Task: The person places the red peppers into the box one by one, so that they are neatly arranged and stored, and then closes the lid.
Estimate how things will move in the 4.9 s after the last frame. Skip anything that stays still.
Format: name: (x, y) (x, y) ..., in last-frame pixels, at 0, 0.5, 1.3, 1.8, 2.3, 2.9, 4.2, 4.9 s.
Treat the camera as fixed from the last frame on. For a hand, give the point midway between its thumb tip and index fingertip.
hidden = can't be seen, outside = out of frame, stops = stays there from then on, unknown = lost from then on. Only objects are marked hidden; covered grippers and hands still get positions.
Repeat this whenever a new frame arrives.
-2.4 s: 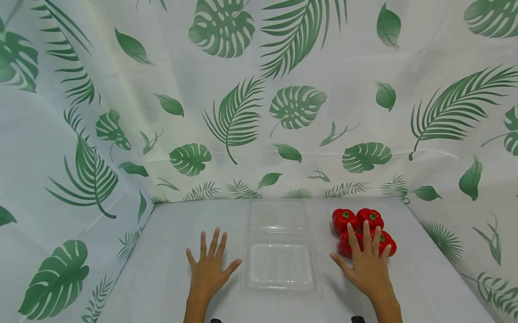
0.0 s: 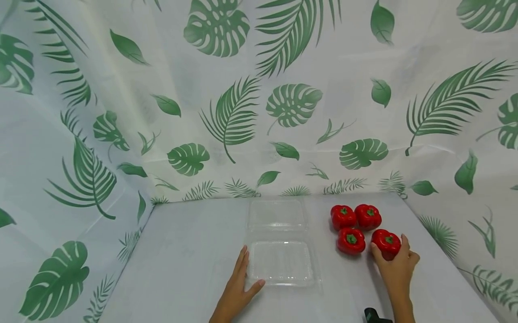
red bell pepper: (386, 243) (385, 242) (386, 231) (347, 221) (310, 230) (286, 239) (266, 242) (266, 242)
right hand: (398, 241) (393, 240) (391, 226) (353, 221) (315, 229) (292, 239) (271, 240) (275, 240)

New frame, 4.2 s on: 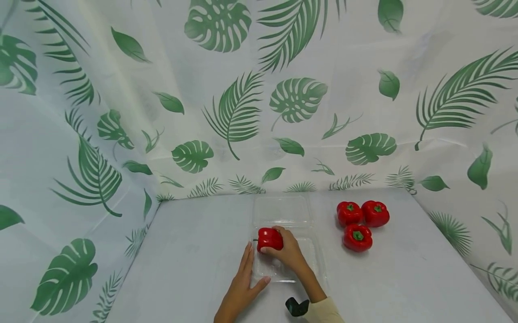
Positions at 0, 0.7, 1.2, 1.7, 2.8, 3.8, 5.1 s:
right hand: (276, 237) (280, 237) (280, 237) (280, 237) (296, 229) (363, 230) (363, 241)

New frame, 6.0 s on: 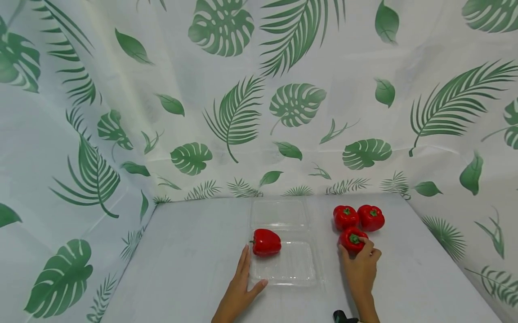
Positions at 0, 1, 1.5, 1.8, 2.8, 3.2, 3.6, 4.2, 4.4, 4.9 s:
red bell pepper: (354, 240) (358, 237) (345, 233) (338, 233) (317, 233) (308, 237) (305, 238) (300, 240) stops
right hand: (359, 244) (364, 234) (350, 228) (346, 225) (326, 231) (315, 235) (311, 237) (305, 239) stops

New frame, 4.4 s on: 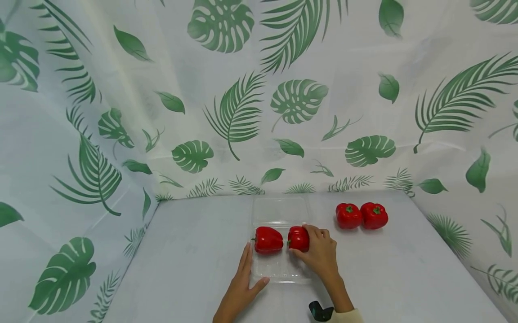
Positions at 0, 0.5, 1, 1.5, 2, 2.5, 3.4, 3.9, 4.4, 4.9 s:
right hand: (306, 237) (306, 239) (307, 238) (307, 238) (306, 237) (307, 236) (349, 223) (392, 224) (384, 220) (394, 222)

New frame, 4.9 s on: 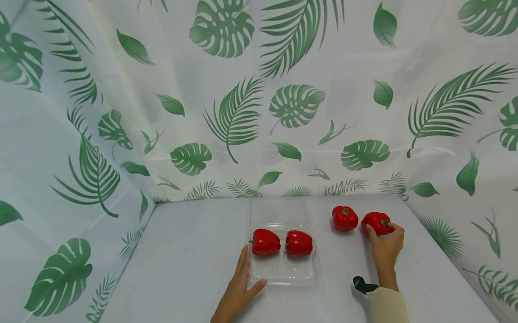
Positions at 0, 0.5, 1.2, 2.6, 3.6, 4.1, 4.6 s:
red bell pepper: (376, 223) (390, 230) (384, 234) (327, 243) (275, 259) (270, 261) (269, 262)
right hand: (389, 224) (406, 230) (394, 230) (339, 236) (281, 255) (275, 256) (275, 257)

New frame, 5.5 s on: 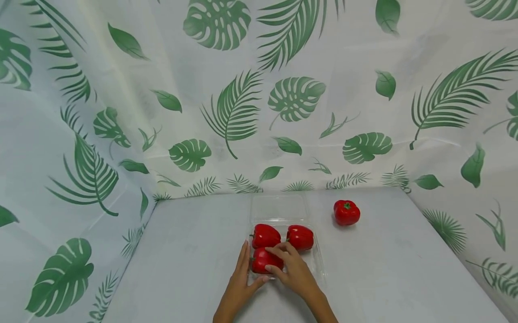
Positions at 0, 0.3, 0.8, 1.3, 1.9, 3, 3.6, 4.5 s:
red bell pepper: (346, 213) (346, 213) (346, 213) (346, 213) (346, 213) (346, 213) (346, 212) (352, 222)
right hand: (275, 257) (274, 258) (272, 258) (275, 257) (275, 258) (350, 223) (353, 216) (362, 219)

